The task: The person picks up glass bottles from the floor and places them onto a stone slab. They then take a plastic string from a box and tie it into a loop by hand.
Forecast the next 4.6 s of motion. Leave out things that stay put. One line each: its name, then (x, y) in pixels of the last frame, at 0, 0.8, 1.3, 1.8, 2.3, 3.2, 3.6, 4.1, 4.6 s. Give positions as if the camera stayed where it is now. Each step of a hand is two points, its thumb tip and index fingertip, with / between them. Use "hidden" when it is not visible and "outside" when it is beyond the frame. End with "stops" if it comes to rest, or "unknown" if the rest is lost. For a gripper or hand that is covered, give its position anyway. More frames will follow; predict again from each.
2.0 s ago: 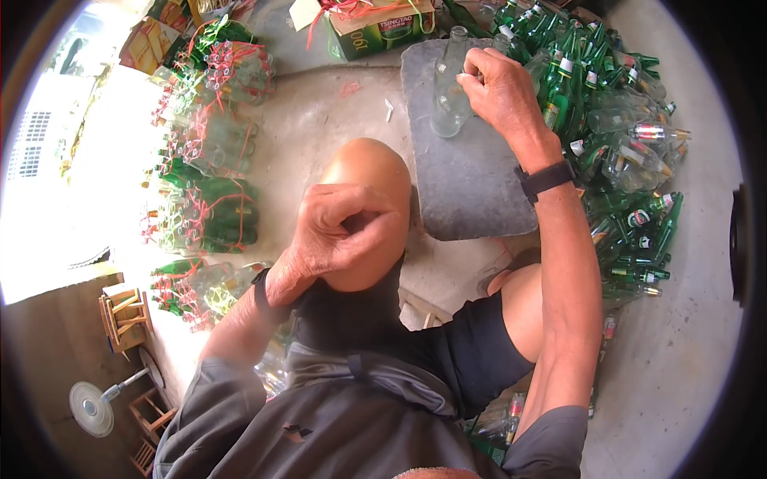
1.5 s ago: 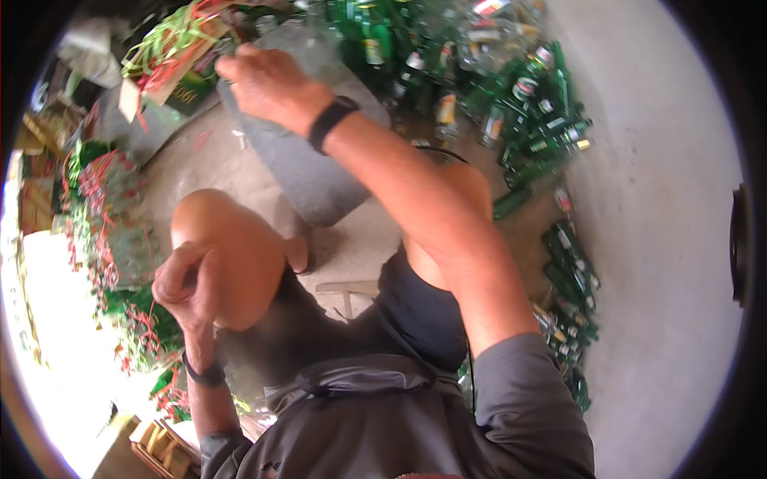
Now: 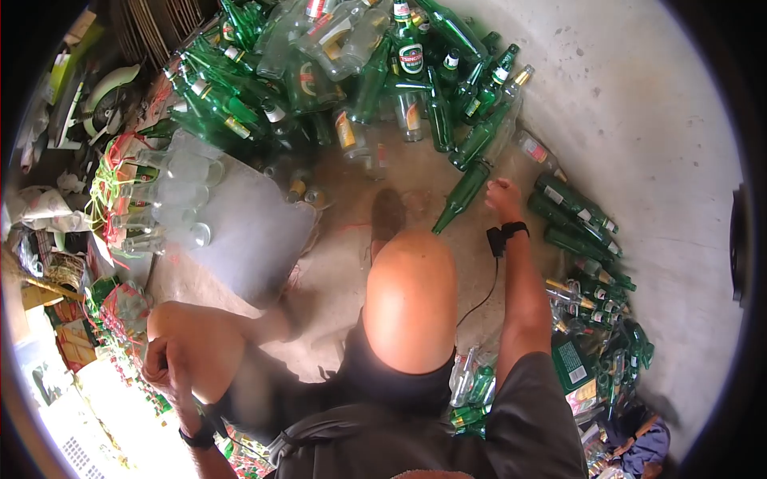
clear unlabeled glass bottle: (505, 129) (505, 127) (500, 129) (504, 150) (503, 186) (490, 210) (492, 206) (321, 273) (205, 361)
left hand: (170, 342)/(172, 345) (166, 319)/(170, 323) (170, 314)/(171, 320) (172, 312)/(174, 315) (174, 319)/(174, 323) (179, 343)/(179, 342) (180, 344)/(179, 343) (164, 397)/(171, 321) (190, 379)/(192, 338)
right hand: (487, 181)/(490, 179) (488, 152)/(506, 150) (485, 150)/(492, 148) (506, 166)/(505, 167) (507, 207)/(501, 206) (496, 218)/(487, 211) (502, 237)/(486, 225) (419, 399)/(392, 305) (295, 382)/(263, 355)

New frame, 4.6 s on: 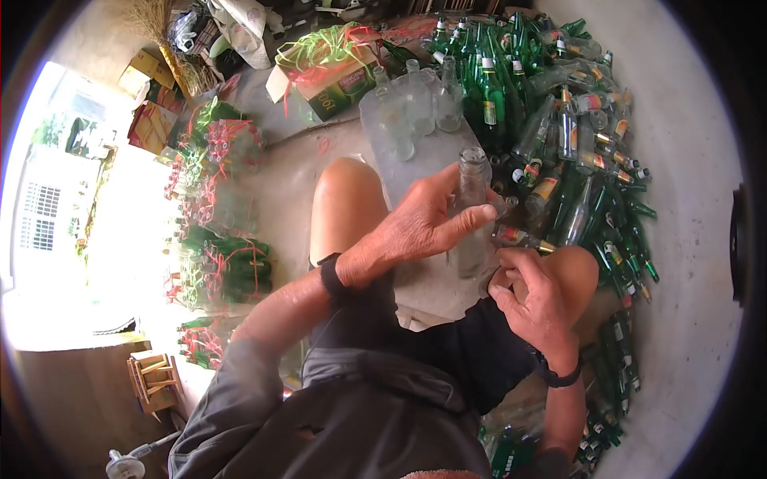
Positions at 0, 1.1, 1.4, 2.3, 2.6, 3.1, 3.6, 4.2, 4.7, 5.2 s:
clear unlabeled glass bottle: (472, 218) (426, 128) (424, 129) (404, 132) (406, 125) stops
left hand: (492, 214)/(490, 195) (445, 112)/(427, 110) (440, 114)/(424, 105) (417, 117)/(403, 96) (416, 121)/(395, 94) (393, 153)/(393, 125) (387, 168)/(390, 153) (392, 163)/(391, 148) (399, 158)/(401, 146) (425, 158)/(418, 144)
right hand: (498, 291)/(503, 254) (538, 292)/(536, 284) (539, 292)/(537, 283) (550, 308)/(551, 302) (566, 310)/(565, 305) (615, 320)/(615, 313) (629, 320)/(631, 319) (633, 301)/(634, 302) (624, 314)/(634, 309) (621, 311)/(632, 307)

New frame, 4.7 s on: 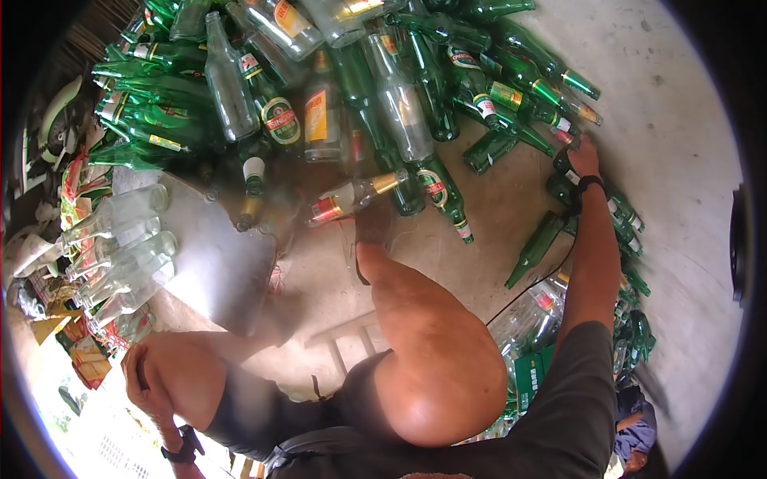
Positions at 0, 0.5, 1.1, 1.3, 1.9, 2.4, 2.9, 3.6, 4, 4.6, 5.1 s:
clear bottle with orange label and gold neck: (566, 139) (565, 139) (552, 141) (553, 143) (553, 149) (548, 166) (529, 189) (520, 270) outside (243, 466) (115, 338)
left hand: (147, 366)/(138, 348) (149, 356)/(138, 337) (150, 350)/(141, 333) (150, 350)/(140, 333) unknown
right hand: (571, 148)/(582, 133) (566, 147)/(578, 132) (555, 142)/(571, 133) (555, 150)/(569, 133) (550, 158)/(555, 137) (545, 175)/(555, 156) (536, 205)/(543, 186) (513, 292)/(517, 268) outside (266, 462)/(232, 446) outside/(250, 460)

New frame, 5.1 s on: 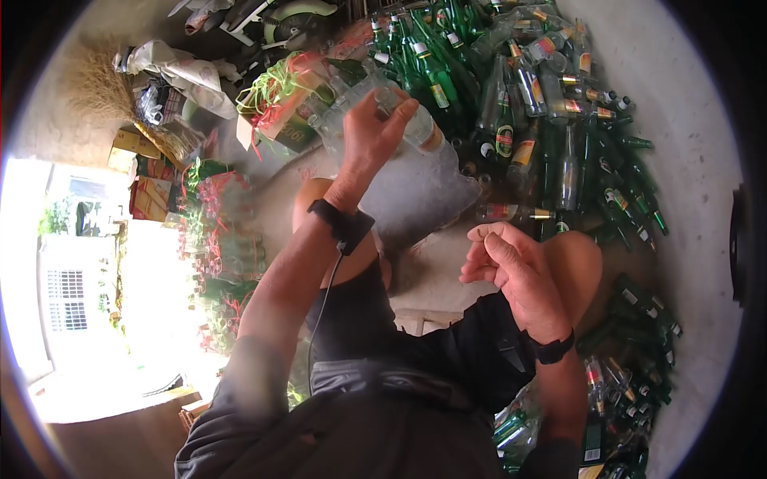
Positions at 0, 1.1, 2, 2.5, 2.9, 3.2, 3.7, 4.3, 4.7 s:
clear bottle with orange label and gold neck: (410, 120) (401, 125) (394, 120) stops
left hand: (412, 105)/(408, 99) (397, 102)/(384, 103) (396, 97)/(384, 102) (394, 99)/(383, 100) (384, 106)/(370, 97) (389, 123)/(372, 105) (451, 186)/(437, 159) (437, 191)/(433, 171) (436, 189)/(435, 169)
right hand: (494, 234)/(472, 239) (482, 253)/(469, 245) (478, 256)/(469, 244) (487, 262)/(483, 257) (495, 265)/(487, 250) (504, 264)/(489, 242) (658, 268)/(645, 248) (644, 267)/(654, 265) (650, 253)/(659, 241)

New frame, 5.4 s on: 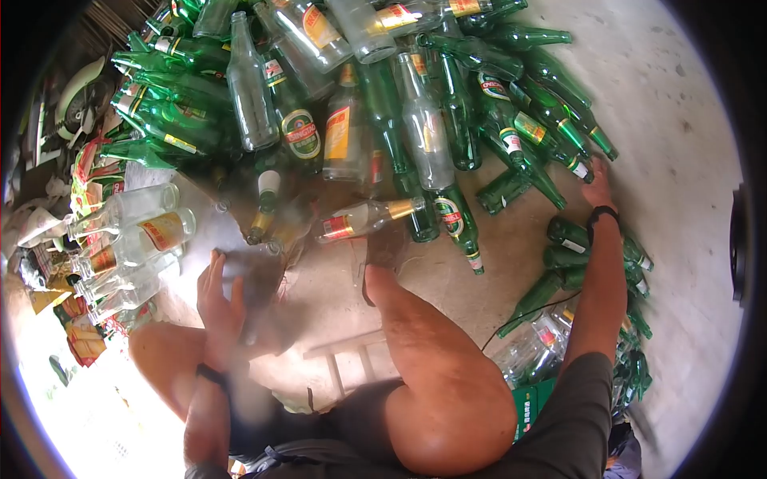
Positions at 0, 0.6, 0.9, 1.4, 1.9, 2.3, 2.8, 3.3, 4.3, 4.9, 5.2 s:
clear bottle with orange label and gold neck: (587, 153) (578, 169) (572, 174) (577, 197) (582, 239) (588, 277) (242, 469) (205, 417) (152, 300) (157, 280) (159, 275)
left hand: (235, 280)/(221, 256) (235, 279)/(220, 256) (235, 280)/(220, 257) (238, 281)/(219, 259) (237, 287)/(222, 262) (237, 291)/(225, 267) (248, 431)/(192, 423) (232, 417)/(201, 402) (146, 312)/(142, 302) (145, 289)/(136, 277) (147, 286)/(134, 273)
right hand: (582, 178)/(592, 153) (575, 193)/(578, 178) (572, 202)/(581, 190) (575, 225)/(586, 220) (583, 263)/(596, 260) (601, 305)/(612, 301) outside (217, 432)/(211, 429) (187, 392)/(168, 378) (171, 408)/(163, 390) outside/(180, 446)

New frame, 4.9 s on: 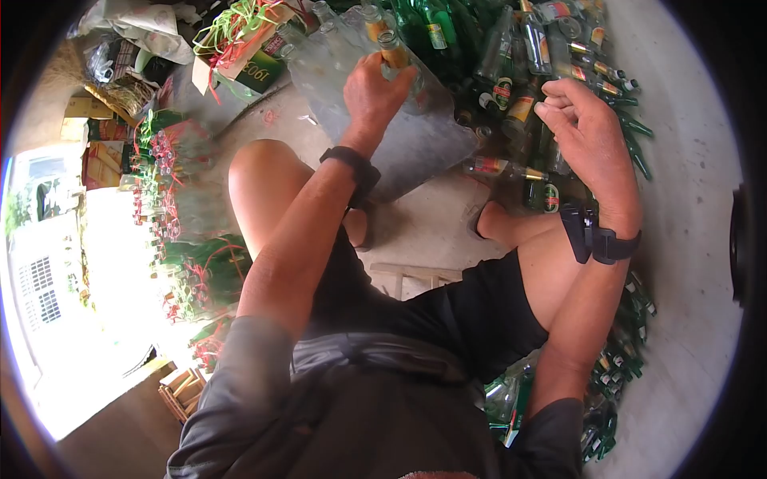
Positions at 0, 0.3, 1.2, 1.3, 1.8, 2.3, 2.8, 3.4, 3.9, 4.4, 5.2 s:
clear glass bottle: (570, 131) (570, 131) (570, 131) (570, 131) (566, 128) (560, 142) (516, 144) (426, 137) (359, 90) (370, 90) (375, 87)
left hand: (413, 71)/(390, 63) (415, 71)/(392, 59) (407, 92)/(384, 69) (411, 110)/(398, 89) (462, 139)/(456, 120) (475, 149)/(467, 122) (495, 115)/(494, 110) (409, 103)/(403, 98) (345, 69)/(333, 69) (357, 65)/(343, 66) (358, 77)/(339, 67)
right hand: (542, 106)/(550, 96) (611, 121)/(609, 106) (562, 168)/(578, 170) (557, 161)/(575, 164) (550, 156)/(569, 159) (548, 182)/(565, 171) (533, 183)/(544, 144) (547, 200)/(559, 173) (545, 214)/(560, 195) (545, 214)/(560, 196) (542, 191)/(554, 171)

